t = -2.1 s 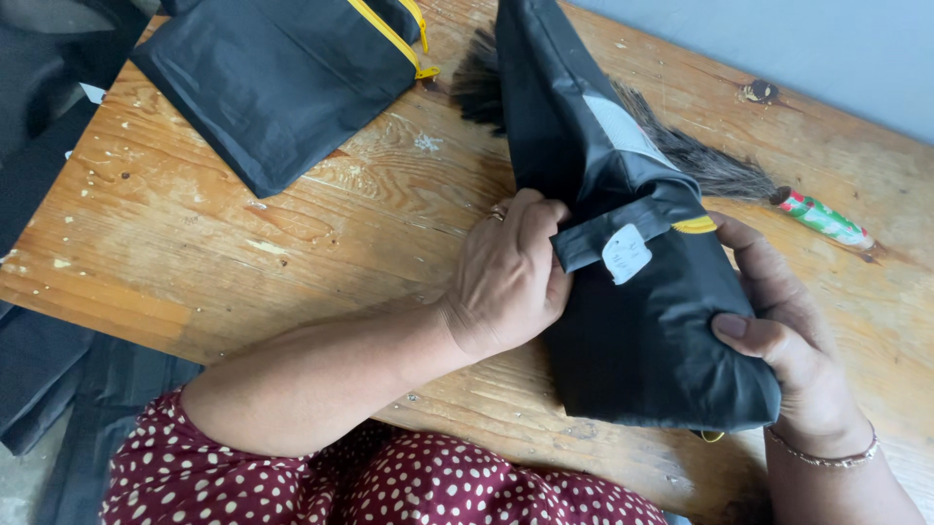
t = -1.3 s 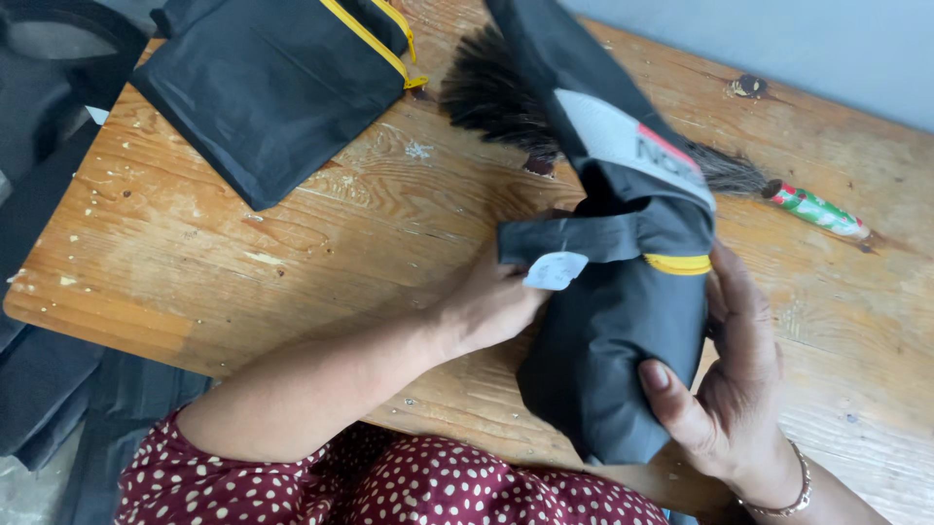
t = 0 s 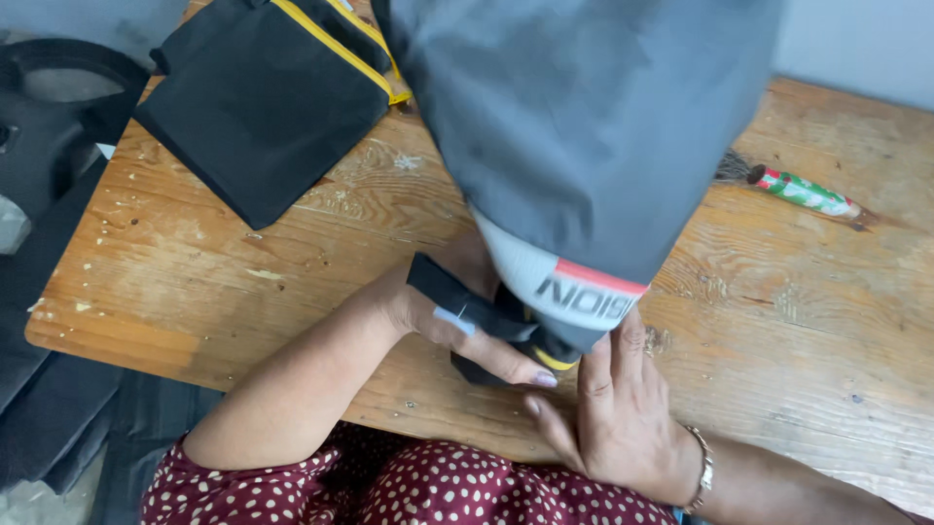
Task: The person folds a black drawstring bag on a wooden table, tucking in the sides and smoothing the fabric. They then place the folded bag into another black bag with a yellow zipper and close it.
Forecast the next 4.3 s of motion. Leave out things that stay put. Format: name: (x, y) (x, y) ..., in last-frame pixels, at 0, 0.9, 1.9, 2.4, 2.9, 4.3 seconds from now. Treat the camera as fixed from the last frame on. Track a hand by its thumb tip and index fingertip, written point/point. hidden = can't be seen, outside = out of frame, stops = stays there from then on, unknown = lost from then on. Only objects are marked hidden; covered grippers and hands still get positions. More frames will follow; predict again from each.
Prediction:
black VISION pouch with yellow zipper: (576, 160) (593, 130) (572, 98) (566, 105) (582, 129) (581, 121)
folded black fabric bag: (489, 365) hidden (558, 301) (578, 303) (555, 292) (583, 292)
left hand: (526, 307)/(529, 282) (445, 298)/(458, 275) (498, 286)/(534, 215) (515, 280)/(557, 220) (529, 292)/(563, 257) (540, 239)/(571, 204)
right hand: (533, 408)/(600, 315) (561, 332)/(585, 283) (625, 290)/(642, 233) (649, 294)/(672, 245) (618, 285)/(643, 226) (625, 309)/(657, 186)

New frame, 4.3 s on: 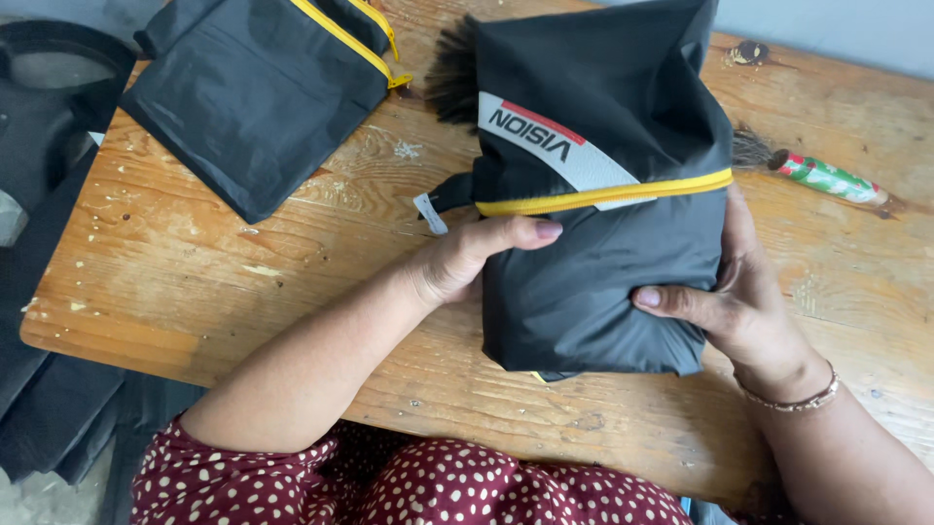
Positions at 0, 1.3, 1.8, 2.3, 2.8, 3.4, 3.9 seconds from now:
black VISION pouch with yellow zipper: (598, 105) (627, 87) (656, 80) (692, 82) (643, 56) (645, 104) (623, 122)
folded black fabric bag: (598, 289) (620, 252) (616, 267) (625, 284) (608, 250) (620, 309) (636, 333)
left hand: (554, 234)/(587, 195) (579, 241)/(574, 222) (588, 257)/(586, 190) (565, 256)/(587, 220) (559, 237)/(572, 186) (597, 298)/(601, 218) (588, 307)/(603, 242)
right hand: (642, 306)/(677, 174) (666, 249)/(717, 194) (728, 243)/(738, 157) (781, 225)/(788, 225) (762, 234)/(751, 212) (639, 333)/(727, 275) (622, 354)/(699, 278)

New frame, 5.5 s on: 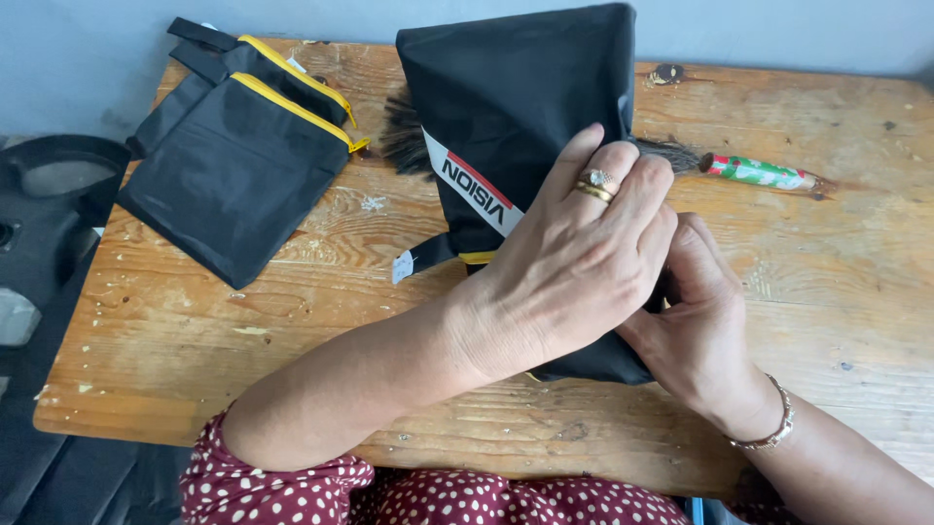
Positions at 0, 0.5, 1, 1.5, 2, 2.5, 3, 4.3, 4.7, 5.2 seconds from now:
black VISION pouch with yellow zipper: (514, 124) (528, 133) (619, 80) (636, 83) (640, 97) (631, 91) (633, 102) (592, 100) (583, 102) (582, 123)
folded black fabric bag: (595, 357) (593, 342) (602, 252) (576, 246) (571, 252) (578, 246) (579, 260) (599, 215) (590, 230) (607, 247)
left hand: (654, 211)/(644, 225) (636, 242)/(630, 254) (560, 154)/(545, 115) (583, 219)/(552, 106) (547, 257)/(546, 147) (537, 239)/(529, 148) (533, 254)/(538, 161) (551, 142)/(566, 140) (573, 161)/(555, 148) (590, 189)/(558, 170)
right hand: (598, 290)/(626, 258) (595, 273)/(646, 199) (652, 229)/(734, 160) (638, 227)/(700, 166) (613, 259)/(624, 203) (624, 250)/(642, 192) (655, 255)/(658, 205) (601, 315)/(704, 152) (581, 292)/(626, 209) (598, 274)/(637, 227)

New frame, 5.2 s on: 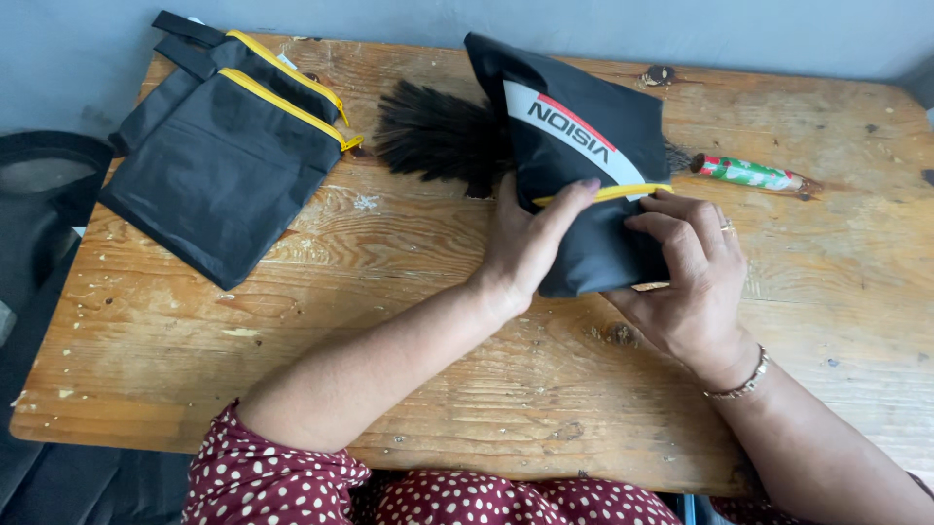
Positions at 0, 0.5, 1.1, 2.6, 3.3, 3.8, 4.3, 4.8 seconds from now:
black VISION pouch with yellow zipper: (581, 124) (597, 115) (677, 91) (647, 79) (623, 80) (642, 86) (605, 96) (558, 127)
folded black fabric bag: (606, 248) (611, 248) (613, 256) (598, 245) (582, 223) (597, 226) (590, 216) (549, 250)
left hand: (590, 189)/(556, 170) (604, 202)/(591, 185) (595, 251)/(606, 150) (559, 218)/(580, 151) (561, 200)/(549, 129) (563, 226)/(574, 141) (561, 204)/(515, 164) (506, 253)/(471, 224)
right hand: (596, 275)/(635, 227) (593, 280)/(643, 238) (659, 252)/(674, 180) (734, 209)/(749, 193) (686, 244)/(704, 170) (641, 256)/(657, 177) (631, 239)/(633, 205) (597, 259)/(597, 224)

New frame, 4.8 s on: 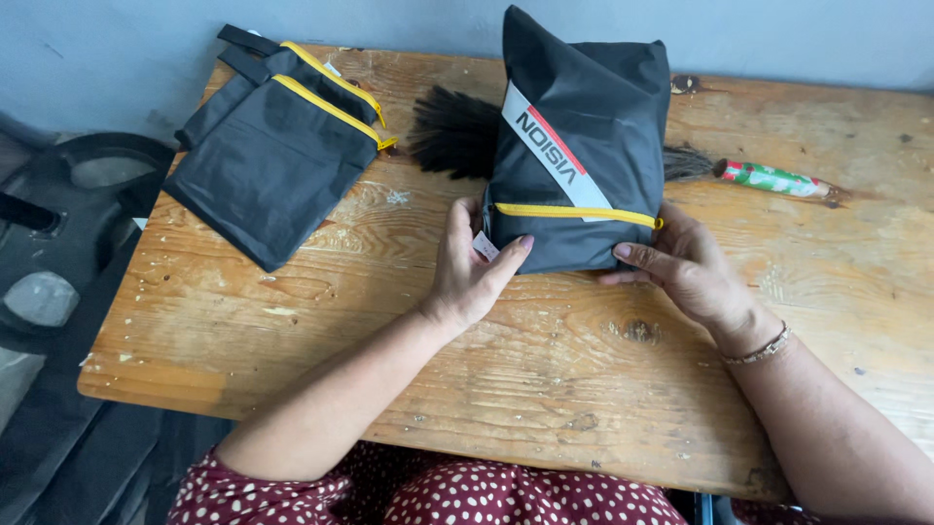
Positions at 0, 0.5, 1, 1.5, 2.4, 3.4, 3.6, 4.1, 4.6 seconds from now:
black VISION pouch with yellow zipper: (581, 128) (570, 138) (564, 141) (557, 161) (536, 191) (517, 236) (509, 242) (525, 264) (524, 279)
left hand: (527, 245)/(495, 219) (528, 239)/(489, 239) (543, 267)/(499, 223) (514, 258)/(479, 264) (519, 286)/(491, 282) (576, 392)/(565, 390) (575, 395)/(570, 398) (551, 298)/(530, 221) (611, 338)/(587, 213)
right hand: (616, 255)/(617, 223) (613, 245)/(615, 223) (621, 240)/(617, 218) (619, 254)/(613, 226) (628, 255)/(648, 197) (582, 311)/(567, 274) (575, 322)/(559, 282) (634, 299)/(610, 220) (625, 242)/(630, 266)

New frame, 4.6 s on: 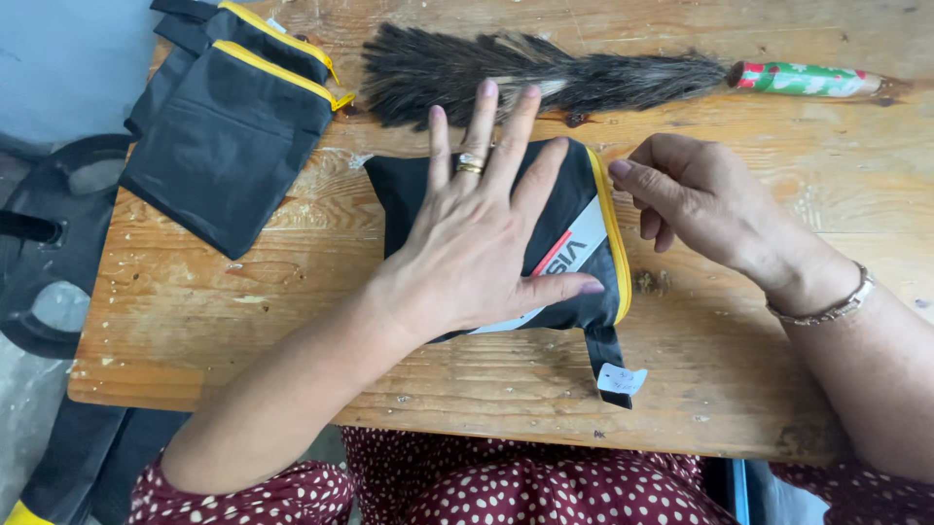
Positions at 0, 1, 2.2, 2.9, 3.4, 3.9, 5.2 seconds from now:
black VISION pouch with yellow zipper: (499, 236) (496, 251) (479, 254) (478, 258) (477, 253) (461, 257) (496, 219)
left hand: (601, 294)/(561, 147) (618, 303)/(562, 153) (582, 296)/(580, 191) (555, 258)/(564, 178) (559, 245)/(558, 174) (563, 194)/(514, 203) (562, 305)/(515, 163)
right hand: (616, 178)/(626, 206) (575, 234)/(614, 260) (554, 259)/(572, 281) (563, 249)/(587, 286) (555, 250)/(588, 283) (569, 227)/(576, 256) (562, 289)/(589, 214)

